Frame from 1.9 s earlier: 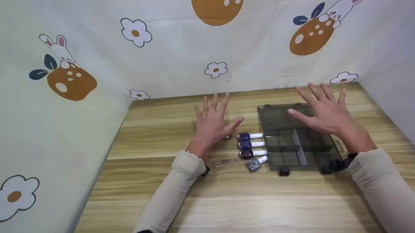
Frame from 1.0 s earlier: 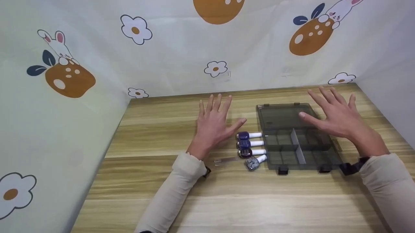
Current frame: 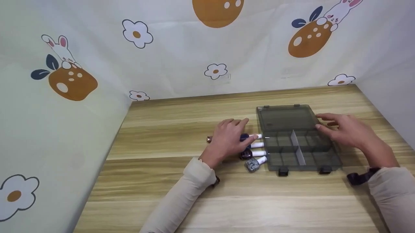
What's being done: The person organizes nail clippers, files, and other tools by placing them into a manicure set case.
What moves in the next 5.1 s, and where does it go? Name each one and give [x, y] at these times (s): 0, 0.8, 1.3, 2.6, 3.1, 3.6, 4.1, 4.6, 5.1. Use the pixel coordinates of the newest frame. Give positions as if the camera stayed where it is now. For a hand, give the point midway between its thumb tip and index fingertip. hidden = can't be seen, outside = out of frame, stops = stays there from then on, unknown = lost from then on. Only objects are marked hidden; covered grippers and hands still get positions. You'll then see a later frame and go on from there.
dark blue nail polish bottle: [249, 137] [249, 137] [249, 137] [262, 130] [275, 128] [279, 134] [278, 137] [278, 142] [278, 142]
left hand: [249, 130] [247, 139] [245, 140] [258, 132] [271, 131] [275, 137] [269, 136] [261, 134] [255, 141]
right hand: [312, 123] [315, 131] stops

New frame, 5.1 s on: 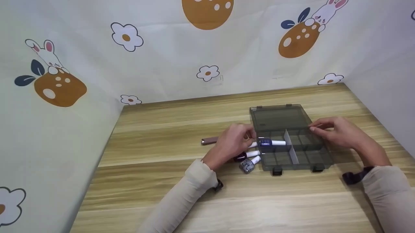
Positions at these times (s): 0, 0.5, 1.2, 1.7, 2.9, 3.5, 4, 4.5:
dark blue nail polish bottle: [249, 146] [244, 146] [244, 147] [243, 145] [251, 136] [265, 139] [274, 139] [274, 141]
left hand: [249, 142] [241, 146] [240, 149] [240, 150] [248, 140] [262, 140] [271, 141] [271, 143]

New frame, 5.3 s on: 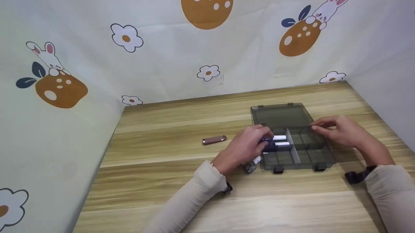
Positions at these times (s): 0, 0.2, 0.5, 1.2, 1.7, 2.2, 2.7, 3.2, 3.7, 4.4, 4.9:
rose-brown nail clipper: [214, 140] [214, 140] [214, 140] [214, 140] [214, 140] [218, 139] [220, 139] [227, 136] [240, 135] [262, 132] [278, 131]
left hand: [268, 142] [266, 142] [259, 141] [231, 139] [223, 140] [217, 141] [219, 141] [227, 139] [239, 139] [260, 135] [274, 133]

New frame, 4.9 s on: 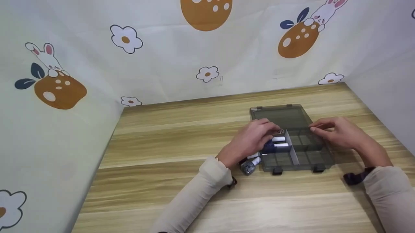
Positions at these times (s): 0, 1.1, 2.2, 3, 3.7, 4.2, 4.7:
rose-brown nail clipper: [277, 132] [305, 131] [310, 143] [304, 141] stops
left hand: [273, 135] [301, 134] [306, 142] [299, 139] [295, 144] [292, 147] [280, 148]

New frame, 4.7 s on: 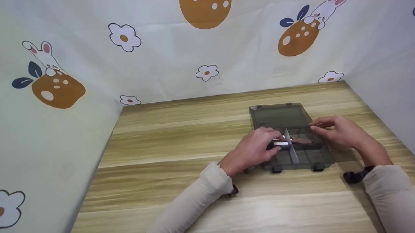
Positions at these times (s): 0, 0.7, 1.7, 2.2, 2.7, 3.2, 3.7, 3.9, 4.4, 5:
dark red nail polish bottle: hidden hidden [247, 155] [246, 155] [246, 155] [247, 154] [245, 149] [247, 148] [249, 147] [259, 146]
left hand: [279, 147] [261, 149] [247, 157] [244, 160] [243, 160] [243, 158] [241, 153] [242, 153] [245, 151] [256, 151]

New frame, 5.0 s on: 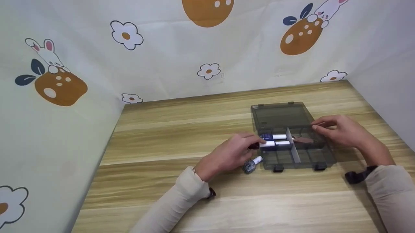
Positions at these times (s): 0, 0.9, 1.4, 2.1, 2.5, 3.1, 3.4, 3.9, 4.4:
dark red nail polish bottle: [260, 145] [270, 144] [277, 147] [278, 156] stops
left hand: [257, 150] [267, 149] [273, 150] [273, 153] [269, 152] [260, 154] [258, 155] [256, 165] [254, 167]

